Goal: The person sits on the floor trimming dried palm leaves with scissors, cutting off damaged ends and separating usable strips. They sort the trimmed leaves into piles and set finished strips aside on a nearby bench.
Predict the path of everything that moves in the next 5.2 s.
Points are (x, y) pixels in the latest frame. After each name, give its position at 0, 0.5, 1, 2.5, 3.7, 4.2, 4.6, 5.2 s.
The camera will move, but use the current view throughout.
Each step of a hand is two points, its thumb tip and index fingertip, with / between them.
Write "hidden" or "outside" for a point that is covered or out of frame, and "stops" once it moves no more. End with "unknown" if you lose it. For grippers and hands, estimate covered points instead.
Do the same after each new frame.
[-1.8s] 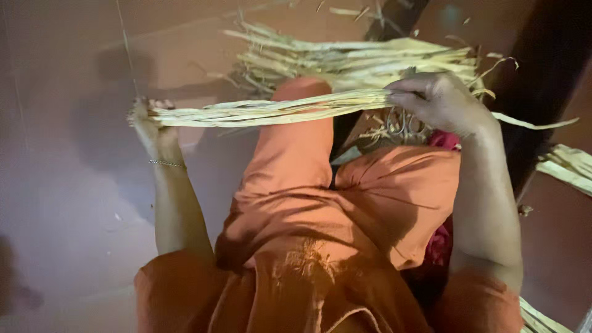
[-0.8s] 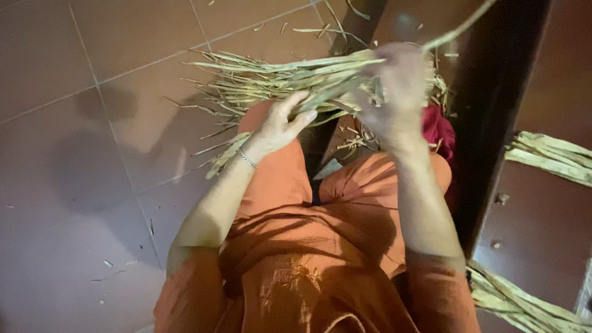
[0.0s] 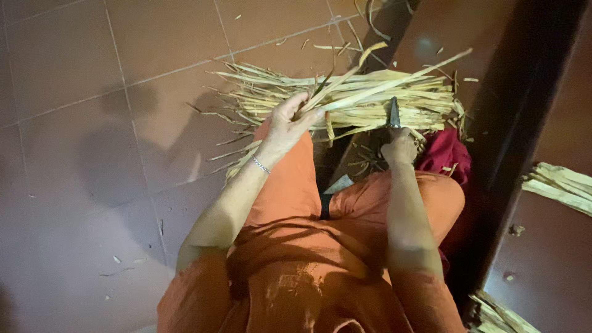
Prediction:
bundle of dried palm leaf strips: (296, 118) (296, 123) (298, 137) (294, 129) (286, 114) (290, 113) (286, 116) (280, 107)
black metal scissors: (395, 125) (417, 135) (344, 140) (369, 150) (367, 172) (357, 180) (373, 169) (389, 172)
left hand: (319, 113)/(318, 106) (321, 112)/(322, 109) (326, 126)/(326, 113) (318, 120)/(322, 119) (302, 106)/(304, 91) (303, 108)/(314, 98) (294, 112)/(307, 105) (280, 102)/(293, 94)
right hand: (387, 143)/(402, 132) (403, 138)/(414, 124) (332, 157)/(352, 126) (366, 152)/(361, 138) (385, 167)/(350, 162) (375, 177)/(340, 161) (399, 169)/(357, 154) (410, 170)/(372, 162)

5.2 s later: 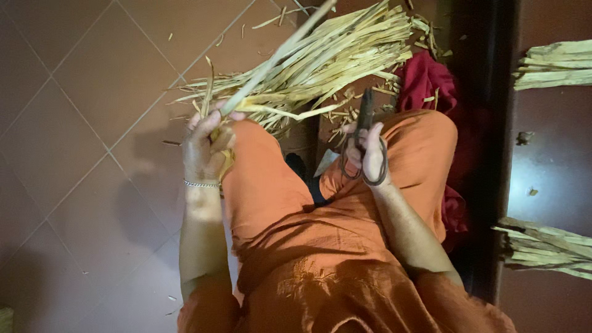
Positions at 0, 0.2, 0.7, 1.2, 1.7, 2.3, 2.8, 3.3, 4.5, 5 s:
bundle of dried palm leaf strips: (218, 122) (214, 121) (221, 135) (231, 150) (242, 165) (257, 164) (244, 117) (248, 108) (338, 93) (489, 75)
black metal scissors: (364, 132) (363, 134) (331, 136) (359, 124) (311, 156) (311, 148) (370, 88) (367, 86) stops
left hand: (215, 117)/(225, 103) (211, 115)/(220, 100) (213, 132)/(222, 122) (227, 150)/(240, 145) (234, 168)/(244, 159) (253, 167)/(262, 168) (239, 115)/(255, 99) (251, 105)/(238, 70) (248, 135)/(241, 124) (309, 114)/(307, 95)
right hand: (382, 123)/(344, 129) (378, 122)/(341, 130) (343, 127)/(312, 134) (357, 122)/(343, 122) (319, 150)/(291, 153) (325, 150)/(293, 154) (358, 89)/(373, 80) (353, 95)/(379, 78) (439, 36)/(432, 47) unknown

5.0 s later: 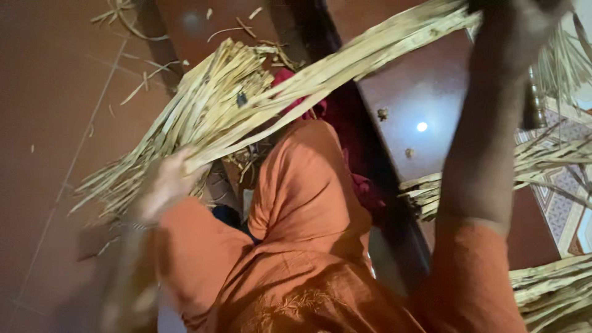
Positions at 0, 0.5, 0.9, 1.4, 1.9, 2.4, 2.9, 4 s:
bundle of dried palm leaf strips: (342, 67) (456, 9) (448, 20) (445, 22) (429, 24) (394, 41) stops
black metal scissors: (243, 111) (243, 111) (243, 111) (243, 111) (243, 111) (243, 111) (258, 115) (268, 89)
left hand: (208, 168)/(198, 150) (380, 48)/(376, 30) (382, 69)/(373, 24) (327, 42)/(313, 38) (238, 60)/(233, 55) (166, 96)/(162, 87) (215, 102)/(207, 88) (246, 119)/(246, 112)

